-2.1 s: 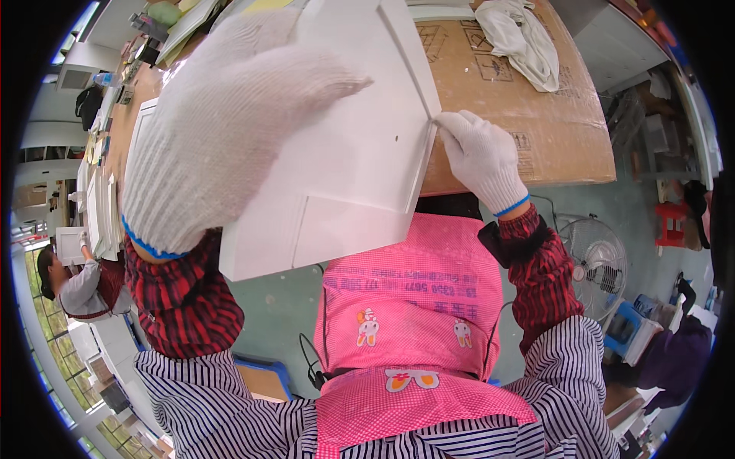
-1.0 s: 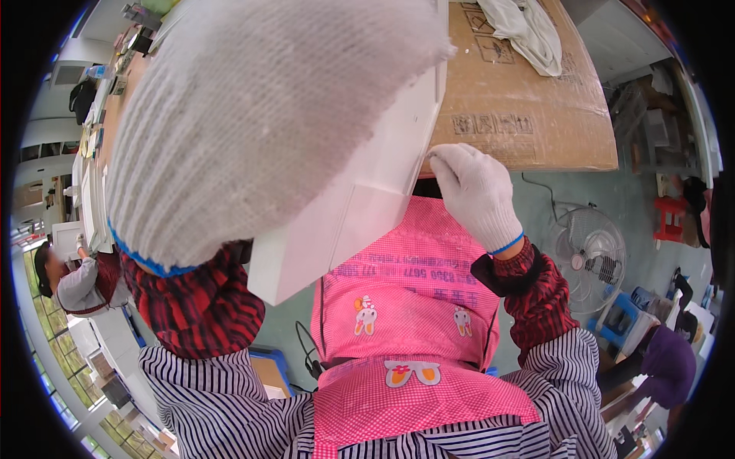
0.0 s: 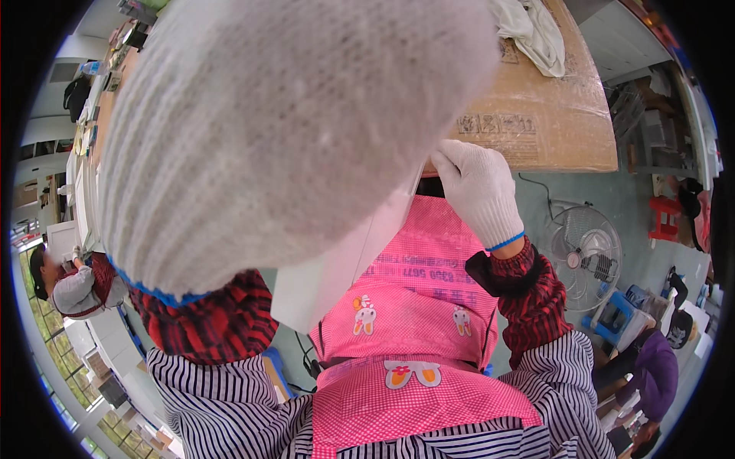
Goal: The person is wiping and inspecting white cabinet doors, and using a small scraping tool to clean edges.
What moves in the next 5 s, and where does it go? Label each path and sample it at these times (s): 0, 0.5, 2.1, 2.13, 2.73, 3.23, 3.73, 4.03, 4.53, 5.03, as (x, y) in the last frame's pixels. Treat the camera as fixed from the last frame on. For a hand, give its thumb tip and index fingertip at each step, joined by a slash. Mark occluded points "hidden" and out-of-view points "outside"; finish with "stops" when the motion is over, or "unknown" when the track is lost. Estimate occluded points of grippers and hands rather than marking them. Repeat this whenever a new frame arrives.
white cabinet door: (373, 229) (381, 210) (392, 140) (386, 135) (381, 137) (341, 116) (370, 117) (383, 117) (371, 102) (371, 95)
small black-handled scraper knife: (425, 161) (427, 157) (441, 100) (440, 102) (417, 192) (431, 232) (464, 168) (426, 114) (407, 68) (404, 83)
left hand: (319, 97)/(350, 62) (319, 99)/(350, 58) (326, 90)/(355, 36) (326, 90)/(355, 36) (327, 85)/(355, 27) (382, 260)/(371, 197) (346, 120)/(352, 97) (376, 108)/(351, 91) (361, 104)/(338, 97) (369, 101)/(345, 96)
right hand: (436, 157)/(440, 162) (433, 160)/(436, 163) (457, 120)/(451, 108) (456, 122)/(450, 110) (430, 195)/(426, 192) (424, 194)/(405, 196) (469, 166)/(458, 170) (433, 119)/(431, 114) (416, 69)/(414, 67) (412, 83)/(408, 87)

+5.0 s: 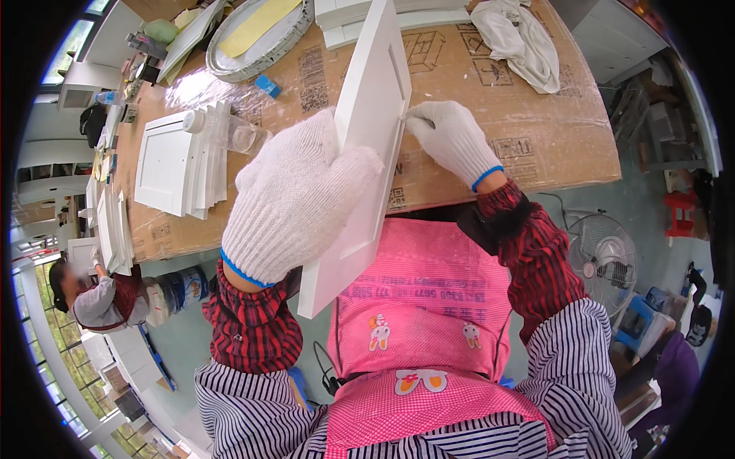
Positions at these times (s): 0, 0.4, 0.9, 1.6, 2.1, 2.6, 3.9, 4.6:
white cabinet door: (370, 143) (370, 140) (364, 139) (361, 141) (367, 138) (355, 138) (367, 174) (368, 164)
small black-handled scraper knife: (408, 116) (408, 100) (408, 102) (413, 99) (413, 100) (412, 99) (388, 236) (407, 285)
left hand: (366, 153)/(348, 142) (368, 156)/(346, 147) (351, 170)/(342, 147) (365, 162)/(345, 149) (370, 167)/(351, 147) (352, 159)/(340, 159) (349, 182)/(364, 150) (351, 166)/(360, 130)
right hand: (415, 117)/(412, 120) (420, 108)/(416, 99) (425, 113)/(414, 101) (437, 112)/(422, 99) (434, 111)/(421, 101) (435, 111)/(421, 98) (394, 239)/(386, 227) (405, 239)/(362, 242)

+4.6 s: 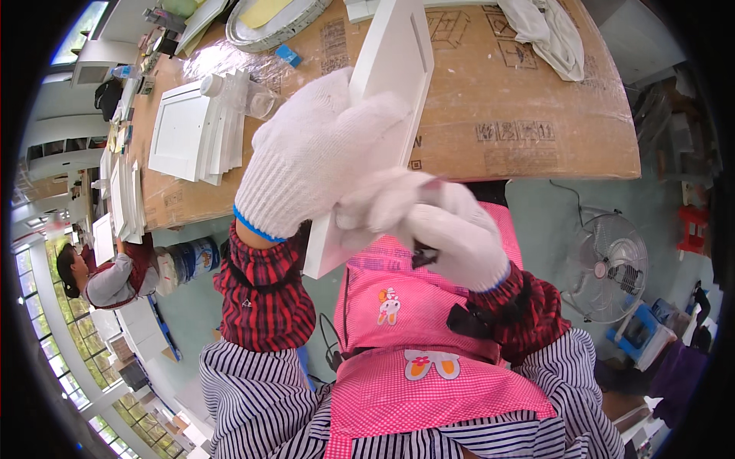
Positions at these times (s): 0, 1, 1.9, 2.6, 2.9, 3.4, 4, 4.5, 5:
white cabinet door: (388, 126) (354, 111) (387, 131) (443, 138) (430, 133) (426, 130) (398, 115) (388, 105) (385, 103)
small black-handled scraper knife: (423, 252) hidden hidden (539, 66) (539, 66) (539, 66) (530, 54) (446, 56) (429, 170)
left hand: (370, 126)/(382, 92) (301, 107)/(313, 55) (299, 149)/(321, 131) (371, 200)/(411, 171) (339, 164)/(306, 134) (391, 204)/(397, 187) (349, 163)/(354, 152) (343, 140)/(334, 109) (338, 133)/(333, 105)
right hand: (423, 202)/(377, 204) (343, 217)/(327, 206) (547, 73)/(558, 66) (561, 147)/(532, 130) (549, 153)/(523, 129) (531, 167)/(503, 145) (533, 67)/(545, 68) (467, 70)/(452, 56) (459, 184)/(432, 170)

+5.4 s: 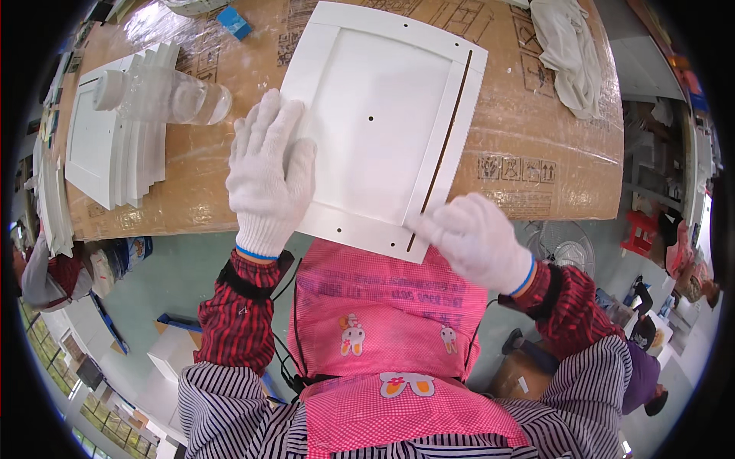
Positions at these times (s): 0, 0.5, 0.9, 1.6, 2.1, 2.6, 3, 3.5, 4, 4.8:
white cabinet door: (371, 119) (371, 119) (371, 119) (371, 119) (371, 119) (371, 119) (374, 114) (442, 121) (440, 120) (448, 125)
small black-handled scraper knife: (413, 226) (434, 149) (459, 73) (441, 140) (492, 58) (443, 236) (413, 256) (538, 201) (531, 186) (530, 196)
left hand: (302, 142)/(296, 103) (297, 138)/(293, 106) (296, 142)/(294, 108) (298, 141)/(297, 107) (298, 139)/(296, 106) (310, 130)/(307, 97) (306, 126)/(304, 98) (420, 207)/(398, 156) (379, 102)/(363, 58) (383, 100)/(369, 57)
right hand: (446, 236)/(420, 229) (463, 167)/(433, 150) (479, 95)/(460, 78) (463, 159)/(436, 142) (503, 72)/(492, 53) (460, 245)/(443, 229) (432, 259)/(412, 248) (530, 200)/(536, 184) (522, 199)/(525, 175) (523, 200)/(530, 179)

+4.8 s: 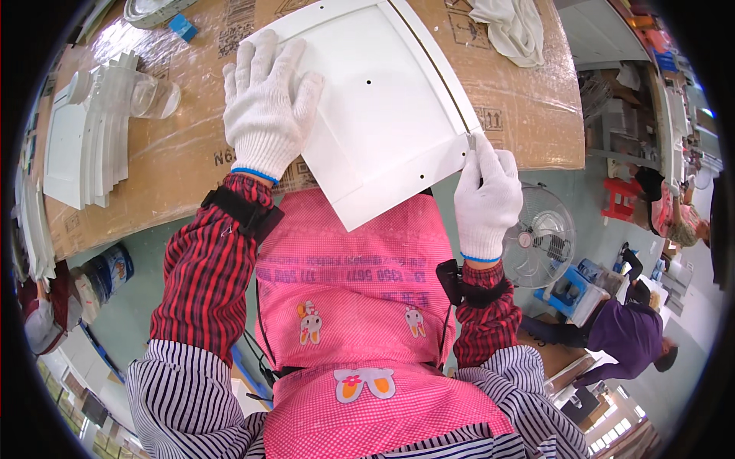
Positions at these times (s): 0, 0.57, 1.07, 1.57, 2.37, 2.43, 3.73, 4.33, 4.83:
small black-handled scraper knife: (472, 143) (472, 144) (434, 162) (423, 165) (387, 183) (388, 183) (450, 151) (431, 167) (410, 187)
right hand: (471, 155)/(475, 133) (471, 157)/(477, 134) (436, 189)/(431, 169) (426, 184)/(421, 163) (407, 196)/(397, 170) (403, 201)/(392, 176) (442, 172)/(439, 147) (439, 181)/(435, 162) (430, 192)/(429, 172)

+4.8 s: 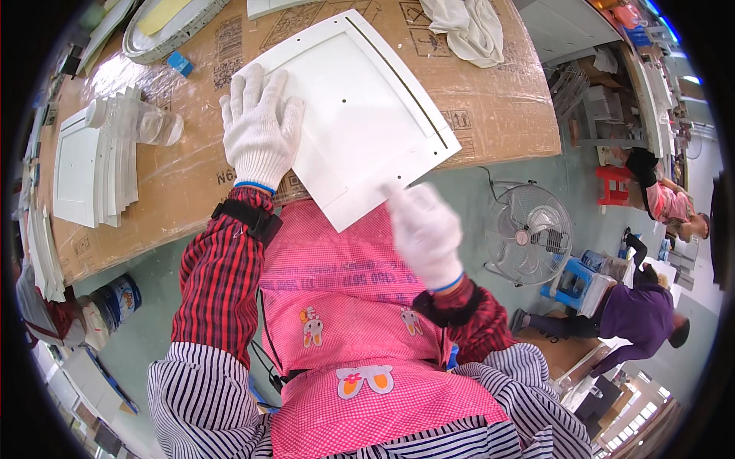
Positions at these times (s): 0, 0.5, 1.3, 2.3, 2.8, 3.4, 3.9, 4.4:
white cabinet door: (345, 102) (345, 102) (345, 102) (337, 97) (349, 110) (353, 112) stops
small black-handled scraper knife: (389, 190) (415, 168) (391, 178) (488, 175) (442, 102) (357, 167) (404, 140) (398, 142)
left hand: (296, 100)/(281, 73) (298, 97)/(283, 70) (294, 99)/(280, 71) (387, 162)/(333, 152) (294, 106)/(263, 82) (285, 106)/(254, 84) (291, 106)/(259, 83) (294, 103)/(264, 83)
right hand: (409, 193)/(404, 174) (418, 179)/(415, 168) (393, 193)/(390, 176) (490, 185)/(491, 176) (450, 113)/(446, 102) (382, 174)/(372, 166) (417, 151)/(404, 138) (403, 157)/(393, 145)

